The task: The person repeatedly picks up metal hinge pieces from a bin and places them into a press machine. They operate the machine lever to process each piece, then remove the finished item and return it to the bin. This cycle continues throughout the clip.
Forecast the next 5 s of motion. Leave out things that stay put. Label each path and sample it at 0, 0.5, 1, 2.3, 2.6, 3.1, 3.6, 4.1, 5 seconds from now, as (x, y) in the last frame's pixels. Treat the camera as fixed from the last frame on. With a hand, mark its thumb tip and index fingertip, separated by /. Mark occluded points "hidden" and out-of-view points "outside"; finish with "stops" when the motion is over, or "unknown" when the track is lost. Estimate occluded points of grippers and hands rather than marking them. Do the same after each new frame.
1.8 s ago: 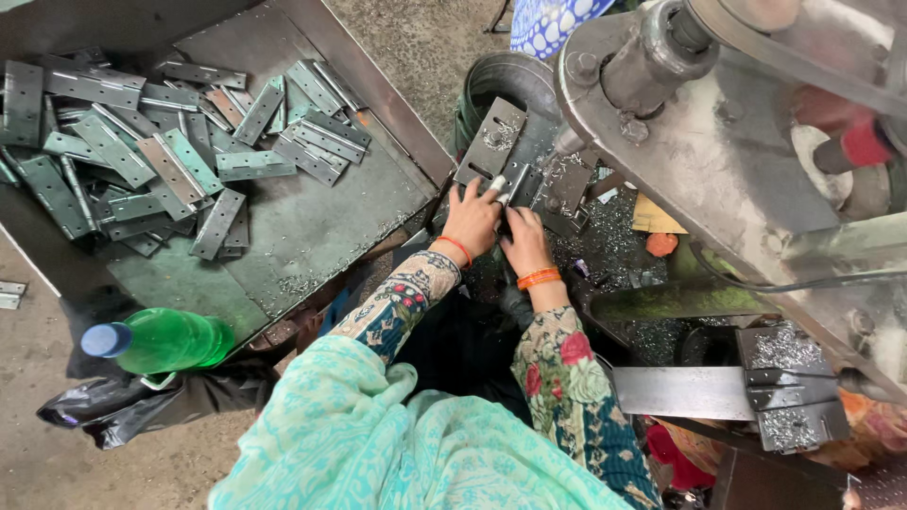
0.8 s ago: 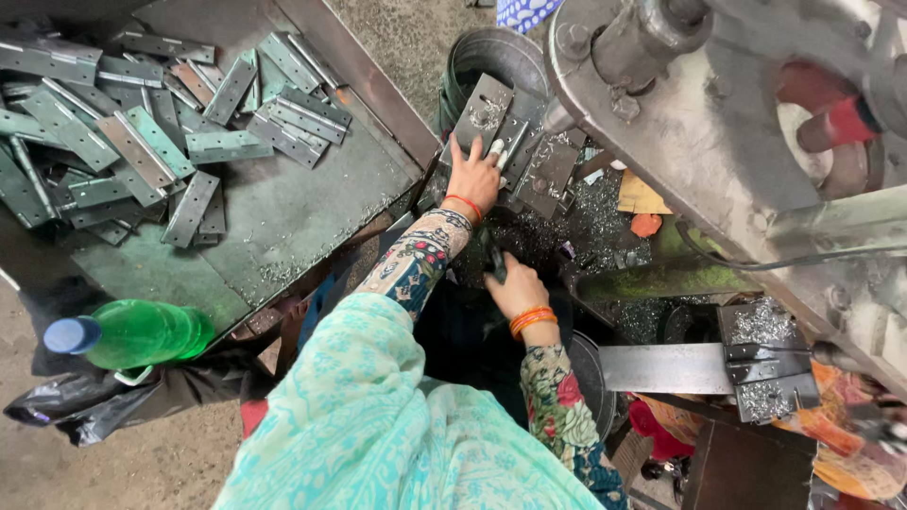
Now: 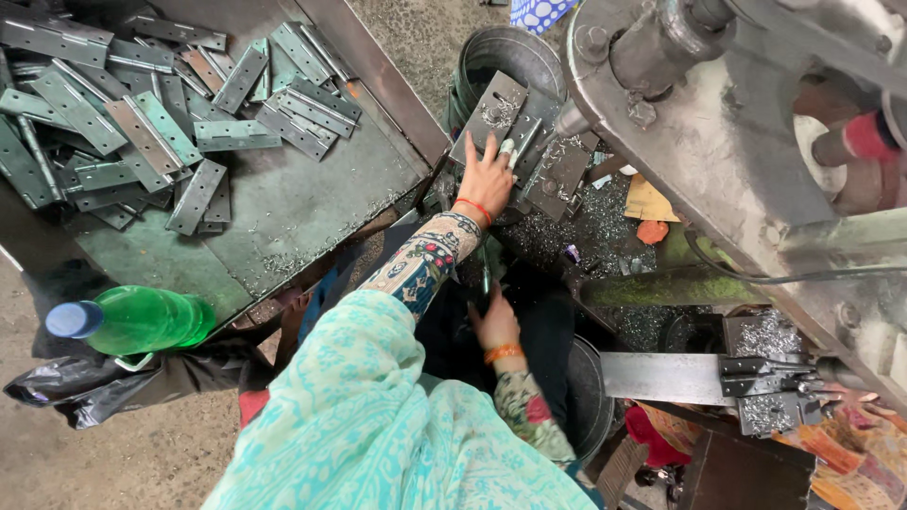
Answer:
dark metal machine lever: (488, 275) (501, 260) (487, 271) (497, 257) (493, 254) (493, 250) (500, 258) (503, 260) (484, 284)
steel hinge: (523, 143) (530, 135) (531, 129) (541, 117) stops
steel hinge: (196, 197) (196, 197) (196, 197) (180, 217) (218, 191) (313, 205) (407, 161) (537, 187) (527, 167)
left hand: (510, 175)/(506, 163) (513, 170)/(511, 166) (518, 171)/(516, 152) (247, 203)/(225, 187) (263, 216)/(253, 206) (317, 204)/(309, 189) (403, 166)/(388, 135) (506, 217)/(500, 190) (500, 192)/(499, 185)
right hand: (473, 301)/(496, 274) (493, 280)/(512, 260) (474, 295)/(498, 271) (496, 282)/(515, 260) (491, 279)/(509, 258) (492, 274)/(508, 254) (497, 280)/(510, 260) (491, 281)/(509, 262) (467, 308)/(492, 284)

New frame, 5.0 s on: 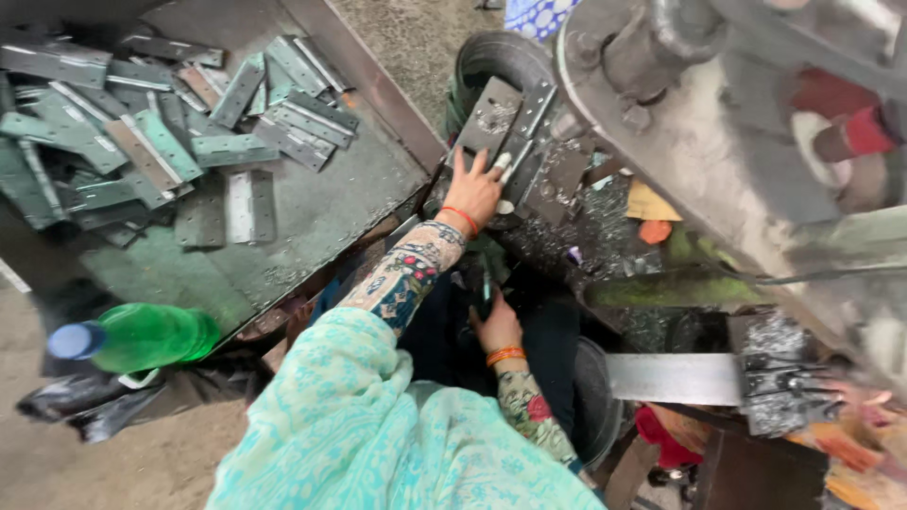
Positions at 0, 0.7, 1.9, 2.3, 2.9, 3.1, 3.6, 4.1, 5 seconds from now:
dark metal machine lever: (485, 283) (488, 282) (496, 264) (488, 273) (499, 264) (496, 261) (503, 283) (503, 283) (496, 268)
steel hinge: (516, 164) (522, 152) (531, 118) (542, 110) (508, 182) (509, 178) (541, 198) (506, 169) (515, 154)
left hand: (495, 190)/(494, 182) (500, 180)/(501, 174) (516, 150)/(515, 135) (523, 148)/(521, 136) (483, 217)/(481, 206) (487, 212)/(489, 200) (511, 177)/(510, 161) (495, 213)/(493, 185) (500, 182)/(500, 168)
right hand: (469, 308)/(494, 283) (472, 310)/(495, 286) (487, 290)/(504, 265) (477, 294)/(499, 271) (488, 281)/(506, 263) (487, 276)/(503, 261) (555, 211)/(568, 198) (501, 226)/(513, 193) (487, 292)/(505, 274)

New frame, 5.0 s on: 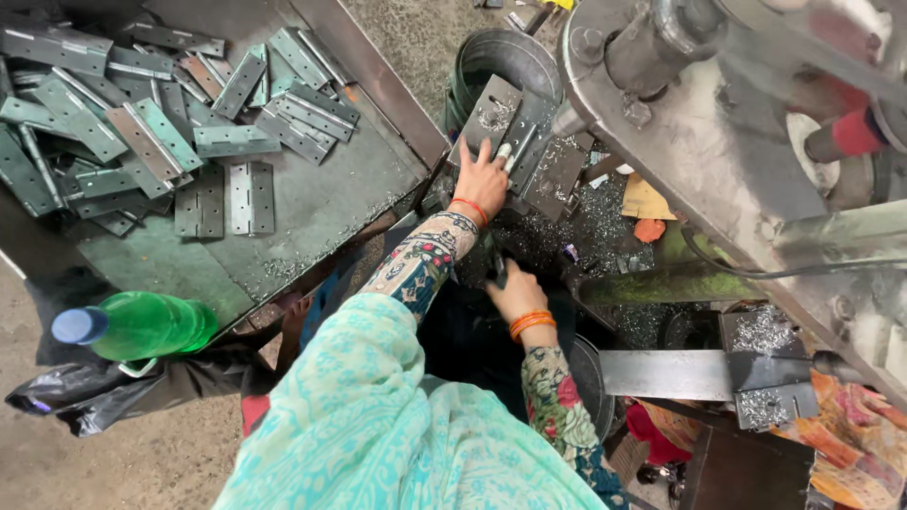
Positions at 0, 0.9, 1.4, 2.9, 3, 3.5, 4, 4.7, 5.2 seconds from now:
dark metal machine lever: (497, 264) (490, 275) (493, 267) (492, 247) (491, 245) (492, 245) (506, 258) (490, 280) (503, 258)
steel hinge: (520, 152) (527, 142) (535, 126) (539, 106) stops
shiny steel hinge: (251, 198) (251, 198) (251, 198) (251, 198) (251, 184) (282, 196) (512, 162) (520, 158) (523, 141)
left hand: (504, 179)/(503, 166) (508, 175)/(508, 160) (514, 159)/(513, 159) (304, 191)/(284, 179) (277, 205)/(251, 196) (297, 206)/(265, 199) (508, 209)/(506, 178) (502, 204)/(520, 183) (507, 178)/(502, 168)
right hand: (488, 287)/(505, 271) (474, 300)/(496, 278) (479, 294)/(503, 266) (494, 269)/(508, 254) (495, 269)/(509, 253) (493, 270)/(510, 253) (496, 275)/(510, 256) (474, 302)/(500, 276) (495, 277)/(513, 260)

